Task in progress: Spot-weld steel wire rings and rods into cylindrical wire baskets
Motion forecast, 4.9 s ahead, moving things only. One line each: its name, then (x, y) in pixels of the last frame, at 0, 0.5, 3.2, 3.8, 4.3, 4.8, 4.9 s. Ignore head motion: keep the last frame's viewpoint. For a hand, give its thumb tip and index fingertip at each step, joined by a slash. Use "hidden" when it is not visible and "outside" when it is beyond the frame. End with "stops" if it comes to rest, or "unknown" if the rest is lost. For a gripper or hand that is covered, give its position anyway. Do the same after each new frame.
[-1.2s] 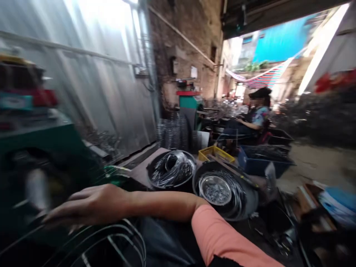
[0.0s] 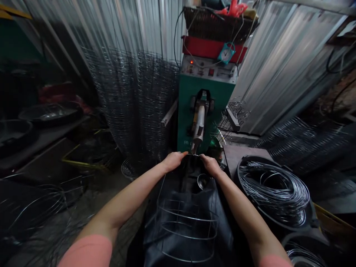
curved wire basket with hoop: (186, 219) (187, 220) hidden (175, 197) (174, 186) (175, 183) (175, 183)
small metal clip: hidden hidden hidden (211, 179) (199, 167) (196, 162) (196, 162)
right hand: (202, 159)/(198, 158) (201, 158)/(198, 157) outside (212, 178)/(211, 183) (198, 165)/(198, 171) (197, 161)/(196, 164) (197, 160)/(196, 164)

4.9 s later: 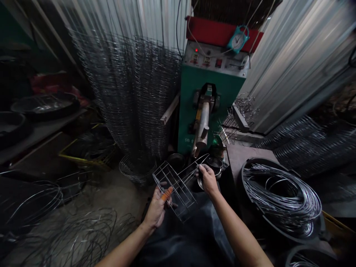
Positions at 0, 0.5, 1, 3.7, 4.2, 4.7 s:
curved wire basket with hoop: (175, 190) (177, 186) (175, 185) hidden (183, 193) (179, 193)
left hand: (172, 191)/(166, 184) (176, 185)/(168, 179) (175, 181)/(167, 177) unknown
right hand: (199, 165)/(198, 168) (200, 161)/(200, 164) (200, 160)/(198, 163) outside outside outside

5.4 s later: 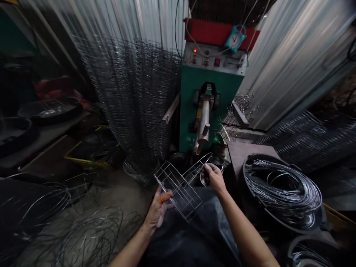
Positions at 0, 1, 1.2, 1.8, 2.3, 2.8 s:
small metal clip: (205, 165) (200, 169) (199, 169) (200, 163) (200, 158) hidden
left hand: (168, 193)/(165, 183) (176, 188)/(163, 168) (195, 179)/(192, 166) (197, 170)/(193, 165) (197, 165)/(194, 161) (198, 163)/(194, 161)
right hand: (205, 164)/(204, 169) (201, 168)/(201, 175) (200, 168)/(200, 175) (201, 161)/(201, 167) (202, 157)/(202, 162) (204, 165)/(201, 165)

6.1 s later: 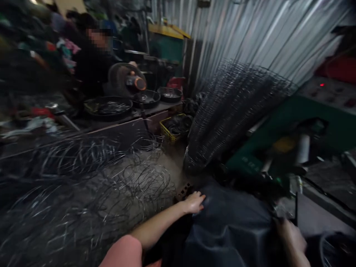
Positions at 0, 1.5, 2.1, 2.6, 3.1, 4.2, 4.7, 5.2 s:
curved wire basket frame: hidden hidden (267, 212) (250, 220) (252, 219) (253, 219) (257, 213) (240, 190)
bent steel wire hoop: hidden hidden hidden hidden outside hidden hidden (273, 199)
right hand: (274, 221)/(277, 225) (262, 225)/(263, 226) (277, 225)/(264, 218) outside outside unknown

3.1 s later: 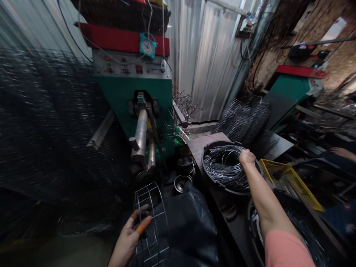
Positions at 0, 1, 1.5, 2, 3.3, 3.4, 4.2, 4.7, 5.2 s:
curved wire basket frame: (151, 224) (152, 223) (148, 217) (113, 225) (122, 216) (124, 208) (133, 189) (133, 190) (134, 192)
bent steel wire hoop: (229, 148) hidden hidden (147, 191) (149, 205) (151, 198) (152, 187) (150, 184) (147, 185)
left hand: (151, 216)/(147, 207) (151, 218)/(149, 208) (139, 201)/(144, 198) (109, 197)/(114, 195) (120, 196)/(118, 204) (120, 189)/(119, 197) (127, 173)/(127, 179) (128, 170)/(128, 178) (130, 170)/(128, 177)

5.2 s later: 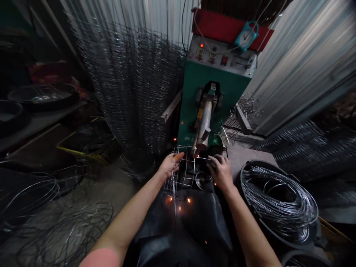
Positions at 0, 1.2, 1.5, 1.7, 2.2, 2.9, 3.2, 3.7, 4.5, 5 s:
curved wire basket frame: (180, 172) (178, 175) (180, 170) (179, 168) (180, 166) (181, 163) (182, 163) (173, 177) (174, 221) (185, 194)
bent steel wire hoop: (192, 172) (202, 176) (201, 173) (200, 170) (200, 166) (200, 161) (201, 162) (200, 180) (228, 180) (220, 181)
left hand: (184, 152)/(179, 157) (183, 152)/(178, 159) (182, 149)/(178, 155) (182, 150)/(178, 155) (183, 148)/(179, 153) (184, 143)/(180, 149) (185, 143)/(181, 148) (174, 161)/(170, 164) (172, 178)/(169, 188) (164, 175)/(175, 182)
right hand: (205, 165)/(204, 160) (208, 171)/(207, 170) (209, 162)/(208, 162) (207, 164)/(206, 164) (207, 164)/(206, 164) (207, 159)/(206, 159) (207, 157)/(206, 158) (221, 175)/(218, 170) (192, 242)/(187, 239) (202, 214)/(196, 212)

